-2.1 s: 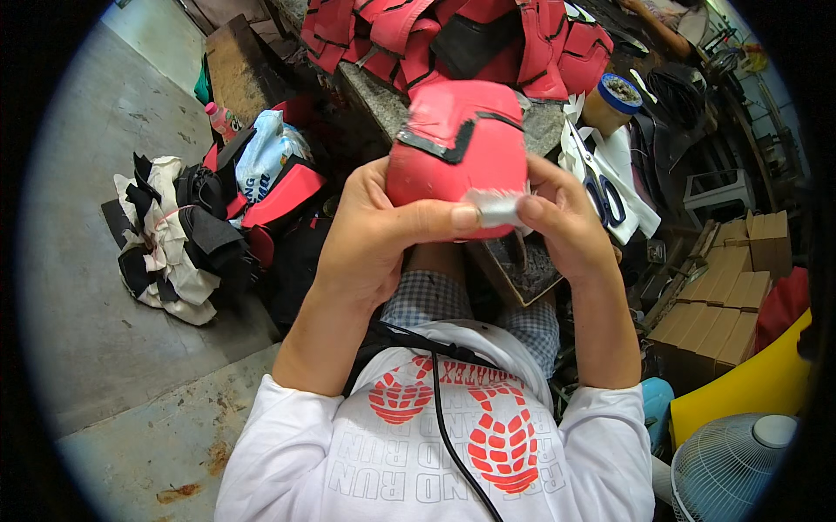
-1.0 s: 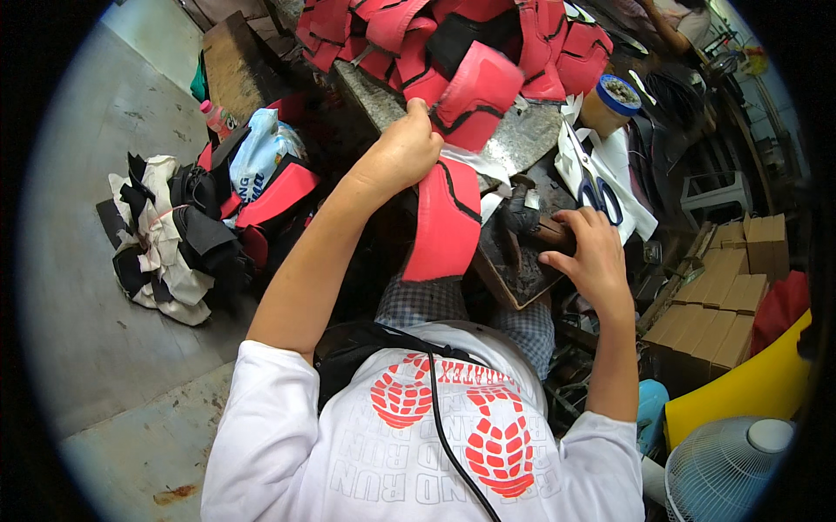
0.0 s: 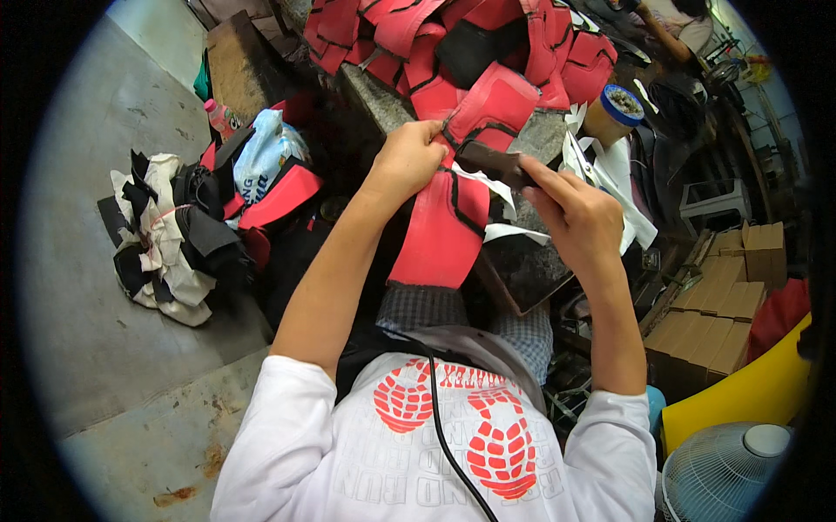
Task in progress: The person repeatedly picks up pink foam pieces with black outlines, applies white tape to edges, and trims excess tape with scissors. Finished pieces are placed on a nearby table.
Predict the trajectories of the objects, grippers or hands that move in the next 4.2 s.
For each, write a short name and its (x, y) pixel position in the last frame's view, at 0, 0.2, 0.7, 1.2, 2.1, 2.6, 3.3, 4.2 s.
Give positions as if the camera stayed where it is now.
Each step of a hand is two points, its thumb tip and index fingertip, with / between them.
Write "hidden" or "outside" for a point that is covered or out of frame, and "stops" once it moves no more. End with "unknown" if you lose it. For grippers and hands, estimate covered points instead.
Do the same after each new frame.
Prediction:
pink foam piece with black outlines: (460, 176) (460, 173) (455, 166) (491, 136) (523, 171) (526, 186) hidden hidden
wooden-handled hammer: (507, 170) (523, 172) (543, 193) (540, 235) stops
blue-handled scissors: (590, 176) (590, 176) (590, 176) (594, 193) (601, 262) (594, 185) stops
white tape strip: (486, 183) (491, 181) (481, 175) (537, 129) (563, 149) (563, 149) (563, 149) (551, 130)
left hand: (440, 149)/(449, 130) (436, 145)/(447, 125) (439, 140)/(449, 120) (467, 107)/(471, 87) (511, 149)/(505, 124) (518, 155)/(534, 151) (484, 185)/(489, 168) (535, 124)/(528, 117)
right hand: (532, 192)/(529, 165) (537, 195)/(536, 171) (554, 217)/(557, 188) (598, 221)/(607, 212) (579, 246)/(568, 259) (597, 204)/(625, 151) (649, 123)/(659, 117) (587, 157)/(595, 135)

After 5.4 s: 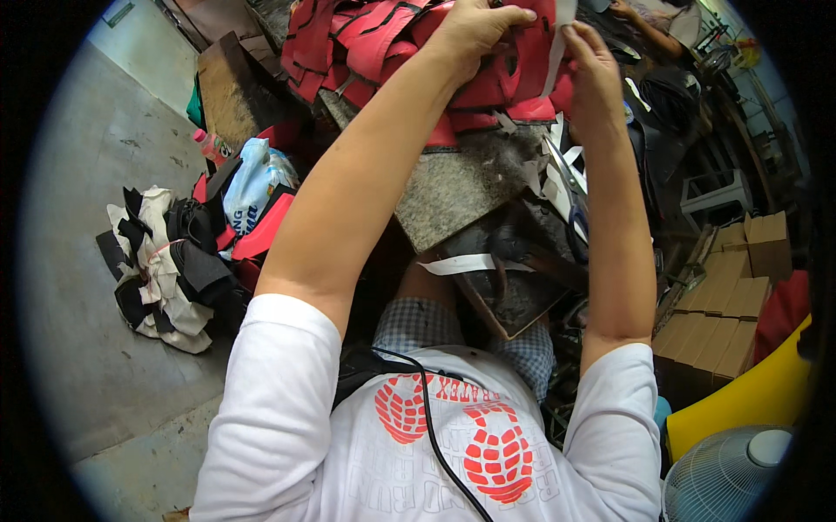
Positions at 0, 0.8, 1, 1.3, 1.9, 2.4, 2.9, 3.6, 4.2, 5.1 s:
pink foam piece with one black end: (522, 46) (401, 185) (410, 191) (412, 178) (440, 196) (467, 192) (477, 156) (445, 191) (450, 191) (452, 187)
wooden-handled hammer: (529, 258) (529, 258) (529, 258) (529, 258) (529, 258) (529, 258) (529, 258) (581, 209) (487, 182) (506, 185)
white tape strip: (559, 39) (476, 208) (441, 238) (446, 247) (466, 278) (480, 324) (497, 202) (474, 185) (460, 187) (453, 187)
left hand: (533, 11)/(538, 4) (387, 197)/(399, 175) (396, 206)/(413, 177) (443, 243)/(418, 181) (449, 279)/(440, 193) (452, 281)/(441, 220) (461, 183)/(455, 132) (422, 171)/(405, 121) (429, 168)/(411, 126) (421, 158)/(421, 132)
right hand: (567, 29)/(559, 20) (511, 207)/(503, 202) (468, 233)/(478, 230) (465, 239)/(483, 234) (474, 273)/(448, 230) (459, 275)/(452, 256) (525, 207)/(533, 203) (600, 236)/(602, 212) (523, 196)/(526, 170) (532, 202)/(530, 174)

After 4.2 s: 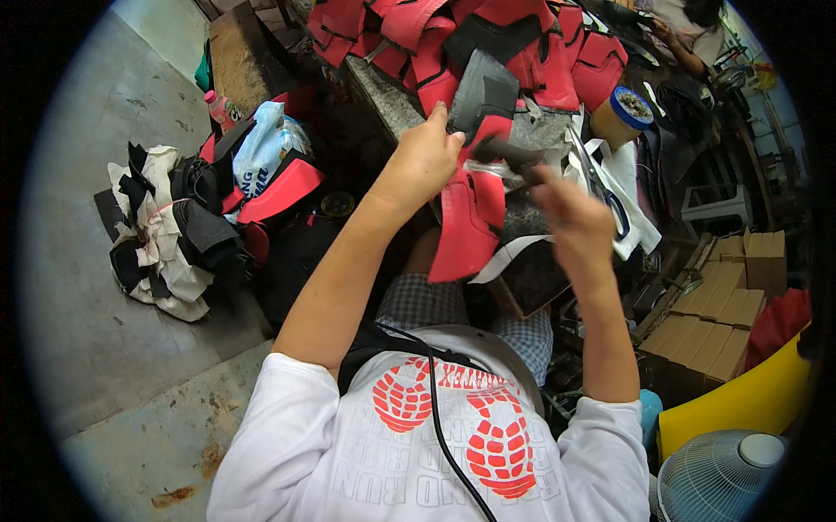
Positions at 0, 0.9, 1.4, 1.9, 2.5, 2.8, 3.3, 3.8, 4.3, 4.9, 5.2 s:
pink foam piece with one black end: (473, 172) (477, 168) (463, 163) (466, 139) (496, 147) (507, 154) (425, 120) (419, 126) (423, 132) (505, 228) (527, 220)
wooden-handled hammer: (522, 163) (539, 170) (561, 196) (576, 235) stops
blue-handled scissors: (601, 187) (601, 187) (601, 187) (601, 191) (592, 261) (585, 261) (551, 288) (566, 279) (555, 273) (599, 222) (618, 197)
white tape strip: (486, 168) (482, 168) (490, 164) (526, 123) (549, 126) (559, 142) stops
left hand: (454, 147)/(438, 105) (449, 136)/(450, 111) (433, 131)/(434, 106) (428, 100)/(417, 76) (459, 113)/(445, 89) (470, 124)/(456, 99) (384, 101)/(365, 84) (373, 107)/(358, 89) (378, 116)/(364, 96) (533, 175)/(540, 161) (571, 206)/(584, 231)
right hand: (551, 183)/(554, 159) (556, 191)/(555, 163) (568, 218)/(570, 188) (609, 220)/(615, 211) (568, 264)/(564, 257) (563, 242)/(554, 248) (535, 310)/(549, 289) (573, 300)/(547, 296) (565, 292)/(555, 295) (574, 232)/(611, 182) (596, 237)/(639, 179)

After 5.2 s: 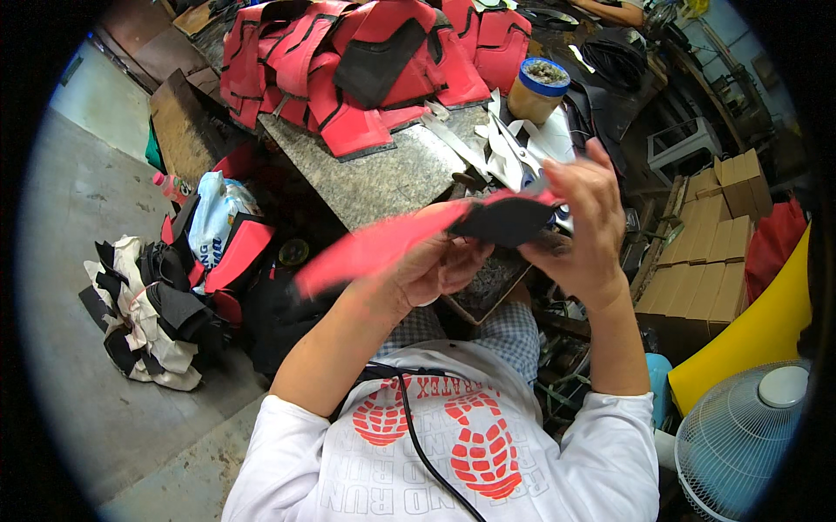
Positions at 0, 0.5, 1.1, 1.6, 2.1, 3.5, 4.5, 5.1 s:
pink foam piece with one black end: (438, 232) (531, 151) (610, 86) hidden hidden hidden hidden hidden
pink foam piece with two black ends: (383, 55) (383, 55) (383, 55) (383, 55) (383, 55) (395, 52) (320, 34) (397, 229)
white tape strip: (455, 144) (455, 144) (455, 144) (455, 144) (464, 132) (485, 155) (360, 67) (415, 220)
left hand: (480, 205)/(504, 225) (483, 207)/(490, 177) (456, 200)/(474, 159) (427, 211)/(435, 192) (438, 143)/(434, 133) (410, 33)/outside outside (348, 221)/(367, 154)
right hand: (522, 226)/(541, 154) (561, 188)/(573, 139) (615, 125)/(653, 89) (588, 91)/(613, 68) (514, 163)/(510, 145) (497, 160)/(489, 164) (383, 61)/(380, 52) (458, 211)/(440, 216)

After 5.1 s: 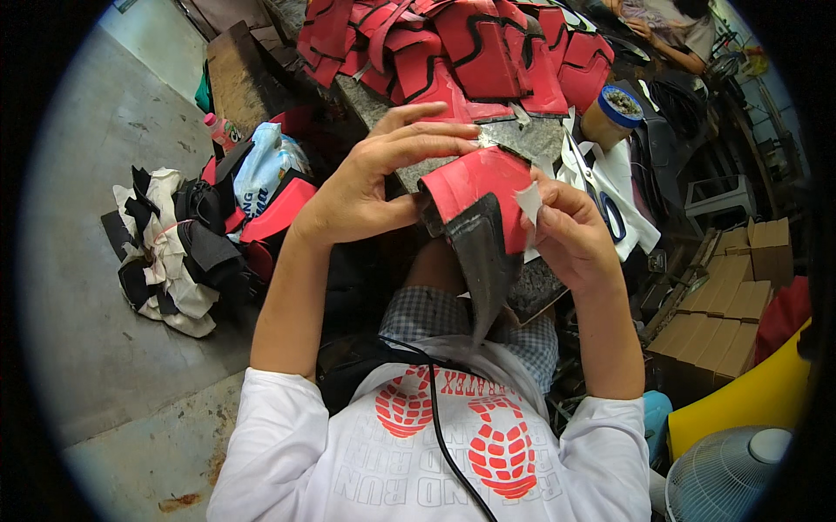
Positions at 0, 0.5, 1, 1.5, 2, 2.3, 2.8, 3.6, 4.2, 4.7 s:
pink foam piece with two black ends: (481, 215) (436, 213) (441, 171) (439, 169) (437, 168) (472, 187) (517, 198) (467, 180) stops
wooden-handled hammer: (584, 236) (584, 236) (584, 236) (584, 236) (584, 236) (584, 236) (584, 202) (581, 168) (497, 185) (564, 166)
white tape strip: (529, 209) (455, 243) (470, 229) (468, 234) (464, 240) (486, 263) (488, 226) (489, 192) stops
left hand: (430, 196)/(468, 136) (390, 159)/(434, 173) (414, 197)/(434, 183) (456, 237)/(446, 198) (449, 252)/(437, 193) (465, 273)/(462, 211) (472, 215)/(473, 162) (448, 162)/(440, 127) (439, 156)/(433, 135) (440, 151)/(440, 129)
right hand: (546, 212)/(526, 213) (477, 251)/(477, 243) (488, 235)/(488, 229) (476, 238)/(482, 234) (482, 240)/(489, 235) (482, 276)/(463, 237) (495, 227)/(497, 203) (569, 209)/(576, 175) (523, 207)/(517, 176) (555, 206)/(557, 180)

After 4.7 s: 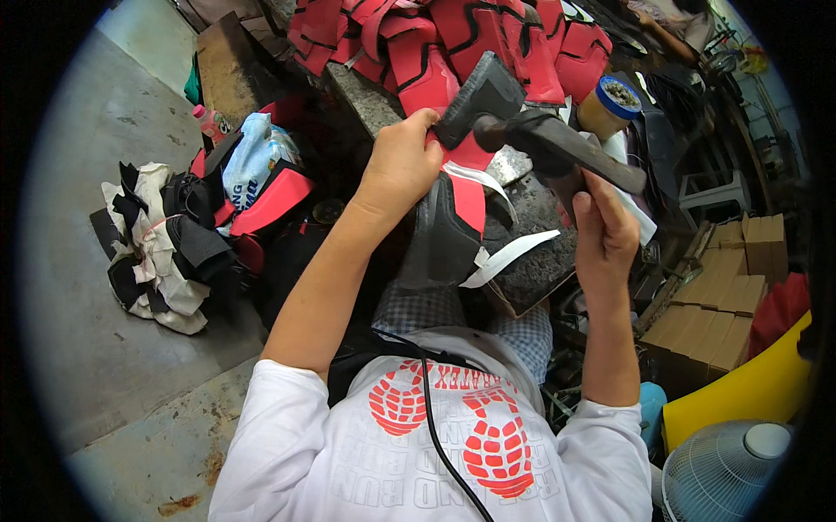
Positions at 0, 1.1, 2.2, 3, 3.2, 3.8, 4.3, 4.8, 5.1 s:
pink foam piece with two black ends: (460, 170) (443, 156) (425, 160) (676, 156) (688, 118) hidden hidden hidden hidden
wooden-handled hammer: (562, 157) (537, 228) stops
blue-handled scissors: hidden (606, 219) (558, 205) (556, 159) stops
white tape strip: (486, 180) (476, 149) (494, 137) (494, 137) (494, 137) (483, 116) (518, 90) (566, 137) (652, 171)
left hand: (434, 140)/(434, 117) (410, 127)/(407, 111) (389, 139)/(384, 120) (568, 178)/(552, 135) (505, 184)/(505, 149) (480, 151)/(490, 139) (517, 76)/(519, 73) outside outside
right hand: (552, 197)/(555, 170) (600, 238)/(596, 221) (550, 208)/(551, 220) (677, 202)/(681, 171) (691, 149)/(700, 129) (563, 206)/(566, 202) (579, 147)/(568, 140) (565, 141)/(562, 131) (652, 170)/(645, 155)

